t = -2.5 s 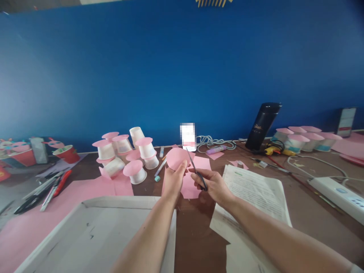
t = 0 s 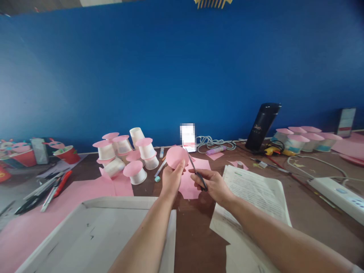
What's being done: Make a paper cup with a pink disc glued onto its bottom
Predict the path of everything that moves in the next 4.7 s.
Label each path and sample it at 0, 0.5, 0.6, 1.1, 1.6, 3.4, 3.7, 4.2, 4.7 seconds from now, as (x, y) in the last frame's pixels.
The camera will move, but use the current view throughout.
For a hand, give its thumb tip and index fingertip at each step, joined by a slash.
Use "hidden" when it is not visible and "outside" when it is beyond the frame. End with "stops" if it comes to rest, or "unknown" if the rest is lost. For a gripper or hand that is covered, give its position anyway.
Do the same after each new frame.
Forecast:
pink paper disc: (177, 157) (178, 157) (178, 157) (178, 157) (178, 157) (193, 165) (190, 166) stops
black-handled scissors: (196, 171) (197, 171) (197, 171) (196, 171) (197, 171) (207, 163) (203, 164) (199, 170) (204, 166)
left hand: (184, 161)/(185, 168) (184, 161)/(185, 170) (184, 161)/(185, 170) (184, 162)/(185, 168) (183, 161)/(185, 168) (196, 171)/(193, 175) (194, 166)/(192, 166) (189, 165)/(189, 166) (193, 165)/(191, 164)
right hand: (191, 174)/(188, 169) (192, 174)/(189, 169) (192, 173)/(189, 169) (192, 173)/(189, 169) (192, 173)/(189, 169) (201, 166)/(199, 161) (198, 168)/(197, 164) (192, 174)/(192, 171) (197, 169)/(197, 164)

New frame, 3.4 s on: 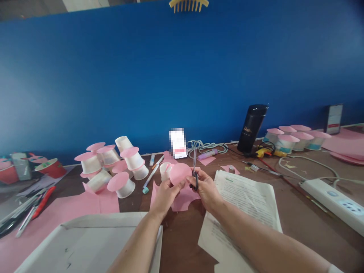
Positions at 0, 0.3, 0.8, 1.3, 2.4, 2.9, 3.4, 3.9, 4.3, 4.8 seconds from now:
pink paper disc: (180, 174) (177, 176) (174, 178) (177, 177) (159, 172) (161, 170) (162, 170) (163, 171) stops
black-handled scissors: (195, 171) (191, 174) (186, 180) (192, 175) (181, 182) (183, 182) stops
left hand: (183, 182)/(181, 185) (180, 176)/(180, 175) (176, 175)/(176, 176) (180, 175)/(179, 173) (163, 169)/(160, 168) (165, 169)/(164, 169) (166, 170)/(165, 169) (166, 170)/(166, 171) (169, 171)/(169, 170) (169, 171)/(169, 171)
right hand: (187, 176)/(188, 169) (184, 179)/(185, 173) (178, 186)/(179, 181) (184, 178)/(186, 172) (179, 185)/(176, 181) (179, 184)/(176, 181) (178, 189)/(176, 179) stops

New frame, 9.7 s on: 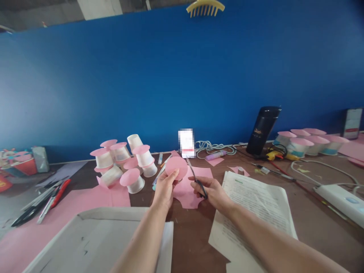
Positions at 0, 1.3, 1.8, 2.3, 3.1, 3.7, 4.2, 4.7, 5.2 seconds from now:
pink paper disc: (176, 168) (179, 170) (172, 165) (167, 163) (166, 165) (170, 164) (173, 163) (185, 169) (187, 172)
black-handled scissors: (197, 180) (197, 181) (197, 179) (194, 182) (192, 186) (193, 187) (194, 183) (200, 176) (199, 187)
left hand: (180, 169)/(178, 169) (181, 171)/(181, 169) (175, 168)/(174, 169) (171, 166)/(168, 169) (173, 169)/(169, 169) (174, 169)/(170, 171) (175, 169)/(173, 171) (184, 175)/(184, 175) (185, 176)/(183, 182)
right hand: (192, 182)/(188, 178) (191, 182)/(188, 178) (192, 181)/(190, 178) (189, 185)/(188, 181) (187, 192)/(186, 185) (187, 192)/(186, 186) (188, 187)/(188, 181) (197, 177)/(198, 172) (199, 190)/(201, 183)

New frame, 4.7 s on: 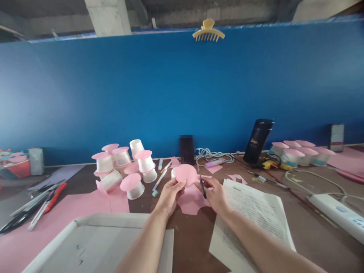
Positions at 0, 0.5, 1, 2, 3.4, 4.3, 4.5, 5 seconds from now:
black-handled scissors: (201, 182) (199, 194) (198, 196) (198, 196) (208, 177) (205, 180) stops
right hand: (198, 183)/(198, 179) (199, 197)/(201, 190) (199, 168)/(195, 168) (200, 199)/(203, 196) (204, 184)/(203, 177) (202, 184)/(199, 182) stops

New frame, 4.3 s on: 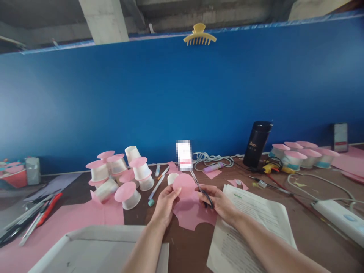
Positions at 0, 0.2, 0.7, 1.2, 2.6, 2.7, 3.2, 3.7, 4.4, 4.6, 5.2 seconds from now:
pink paper disc: (184, 186) (185, 187) (184, 189) (182, 189) (178, 189) stops
black-handled scissors: (201, 189) (200, 188) (201, 188) (200, 192) (198, 196) stops
right hand: (198, 193)/(195, 190) (199, 192)/(196, 191) (199, 193)/(196, 190) (198, 195)/(194, 194) (197, 200)/(193, 198) stops

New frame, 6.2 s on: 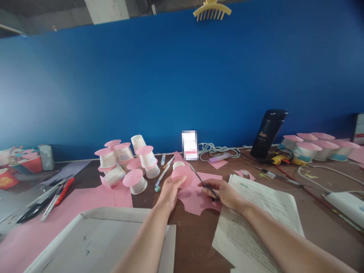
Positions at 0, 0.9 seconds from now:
pink paper disc: (182, 177) (172, 171)
left hand: (186, 176)/(187, 175) (175, 170)/(173, 168)
right hand: (201, 188)/(199, 187) (205, 186)/(215, 186)

